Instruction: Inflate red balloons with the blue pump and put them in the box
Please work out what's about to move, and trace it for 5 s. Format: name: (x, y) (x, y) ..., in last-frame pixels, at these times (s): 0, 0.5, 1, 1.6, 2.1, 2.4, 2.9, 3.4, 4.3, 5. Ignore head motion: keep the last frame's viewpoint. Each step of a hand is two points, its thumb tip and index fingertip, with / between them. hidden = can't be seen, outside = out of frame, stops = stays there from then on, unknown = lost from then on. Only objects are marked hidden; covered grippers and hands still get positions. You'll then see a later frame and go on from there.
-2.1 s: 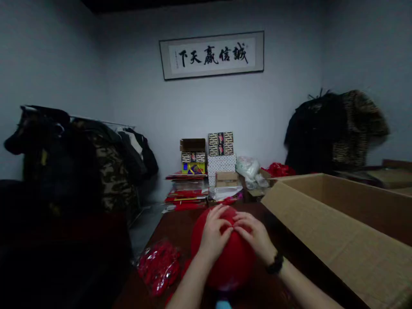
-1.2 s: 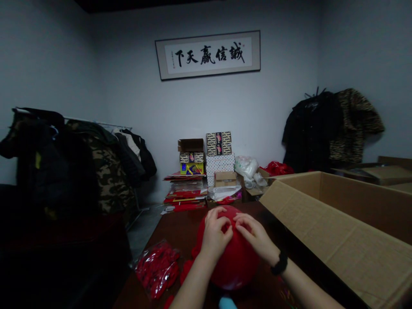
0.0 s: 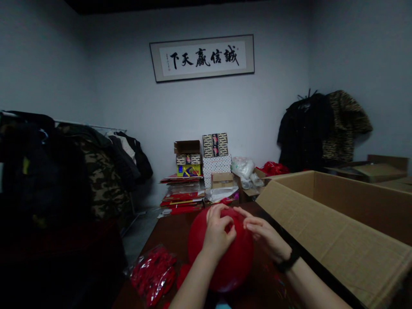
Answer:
inflated red balloon: (221, 249) (250, 238) (237, 240) (239, 229) (248, 236) (249, 243) (247, 243) (248, 248) (248, 247) (224, 225)
left hand: (232, 226)/(235, 226) (239, 224)/(243, 224) (240, 224)/(243, 223) (240, 218)/(243, 218) (239, 221)/(242, 222) (239, 219)/(241, 220) (239, 220)/(241, 220) (241, 220)/(241, 221) (239, 220)/(240, 222) (239, 224)/(242, 226)
right hand: (247, 226)/(246, 231) (248, 211)/(241, 203) (245, 209)/(241, 205) (249, 217)/(248, 223) (249, 216)/(244, 215) (246, 218)/(243, 206) (244, 215)/(241, 215) (243, 217)/(243, 218) (240, 222)/(242, 224) (241, 222)/(242, 223)

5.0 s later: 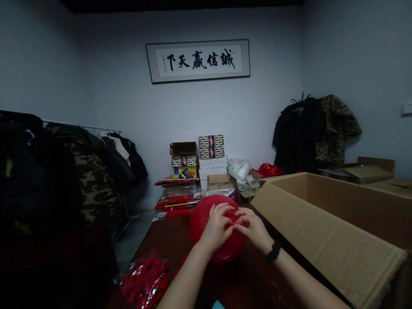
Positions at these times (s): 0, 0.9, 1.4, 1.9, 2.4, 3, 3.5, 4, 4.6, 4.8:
inflated red balloon: (218, 229) (235, 247) (221, 245) (246, 235) (241, 243) (238, 226) (229, 233) (218, 250) (216, 257) (214, 259)
left hand: (232, 228)/(236, 230) (233, 230)/(237, 228) (230, 232)/(234, 231) (228, 230)/(231, 231) (222, 231)/(226, 230) (216, 236)/(217, 239) (213, 236)/(214, 239) (197, 228)/(200, 234) (211, 243)/(213, 230) (211, 251)/(210, 230)
right hand: (234, 225)/(236, 227) (235, 220)/(231, 216) (230, 238)/(228, 227) (230, 231)/(228, 232) (229, 230)/(227, 231) (221, 236)/(217, 237) (218, 238)/(214, 239) (219, 237)/(216, 237) (219, 240)/(216, 241) (217, 243)/(215, 243)

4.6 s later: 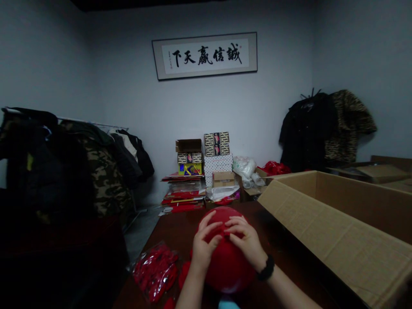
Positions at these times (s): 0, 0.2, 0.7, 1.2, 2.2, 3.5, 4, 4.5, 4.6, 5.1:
inflated red balloon: (227, 250) (225, 252) (225, 248) (232, 244) (241, 254) (236, 250) (245, 232) (251, 228) (250, 226) (249, 217)
left hand: (222, 236)/(223, 224) (222, 244)/(220, 224) (225, 247)/(229, 229) (226, 232)/(232, 228) (233, 219)/(238, 218) (236, 223)/(240, 224) (237, 222)/(237, 223) (231, 223)/(233, 223) (230, 224)/(232, 225) (225, 224)/(226, 226)
right hand: (229, 234)/(226, 234) (227, 236)/(225, 237) (224, 240)/(222, 242) (229, 233)/(226, 232) (252, 214)/(245, 215) (245, 216)/(242, 210) (237, 224)/(236, 221) (235, 223)/(232, 223) (233, 224)/(231, 224) (232, 225)/(229, 225)

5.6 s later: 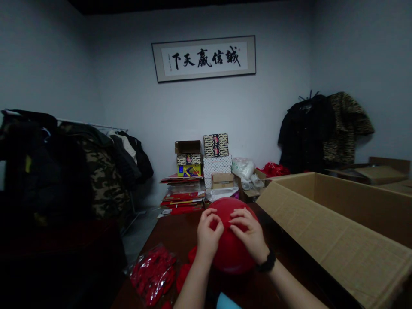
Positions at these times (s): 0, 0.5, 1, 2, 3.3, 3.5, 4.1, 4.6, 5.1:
inflated red balloon: (232, 236) (222, 236) (232, 256) (230, 240) (250, 199) (251, 194) (231, 191) (246, 188) (280, 176)
left hand: (220, 223)/(221, 226) (220, 225)/(222, 226) (224, 229)/(228, 219) (223, 222)/(226, 222) (231, 230)/(233, 229) (231, 228)/(234, 229) (233, 224)/(238, 225) (250, 235)/(256, 237) (291, 232)/(296, 235)
right hand: (231, 226)/(230, 225) (232, 227)/(231, 227) (232, 227)/(228, 225) (234, 224)/(232, 225) (238, 228)/(232, 226) (240, 227)/(233, 226) (261, 206)/(272, 182) (300, 186)/(290, 177) (383, 174)/(347, 166)

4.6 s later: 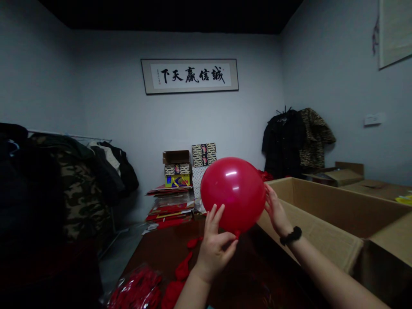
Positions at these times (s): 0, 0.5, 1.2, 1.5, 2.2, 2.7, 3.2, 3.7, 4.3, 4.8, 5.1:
inflated red balloon: (233, 196) (262, 183) (325, 175) (338, 170) (335, 168) (322, 174) (305, 204) stops
left hand: (231, 239)/(236, 240) (264, 231)/(268, 233) (340, 239)/(342, 234) (358, 219)/(338, 179) (327, 199)/(313, 172) (314, 208)/(306, 181) (312, 217)/(305, 190) (288, 281)/(286, 254) outside outside outside/(178, 308)
right hand: (272, 191)/(265, 183) (326, 178)/(305, 171) outside/(387, 164) outside outside (410, 176)/(400, 170) (359, 199)/(356, 178) (308, 257)/(294, 225) outside/(223, 307) outside outside

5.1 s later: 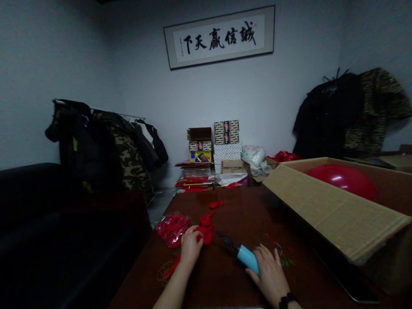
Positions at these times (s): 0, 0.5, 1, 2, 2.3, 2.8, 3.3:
blue hand pump: (248, 258) (256, 264) (257, 264) (259, 269) (257, 267) (252, 269) (242, 260)
uninflated red balloon: (205, 236) (215, 245) (216, 245) (227, 236) (228, 225) (224, 228) (225, 227)
left hand: (199, 239)/(202, 238) (216, 232)/(220, 232) (217, 234)/(222, 234) (222, 221)/(221, 217) (226, 226)/(230, 231) (227, 227)/(229, 228) (228, 227)/(229, 227)
right hand: (249, 268)/(252, 252) (259, 278)/(258, 260) (259, 278)/(259, 260) (258, 277)/(260, 267) (255, 275)/(259, 266) (251, 278)/(255, 272) (242, 265)/(251, 260)

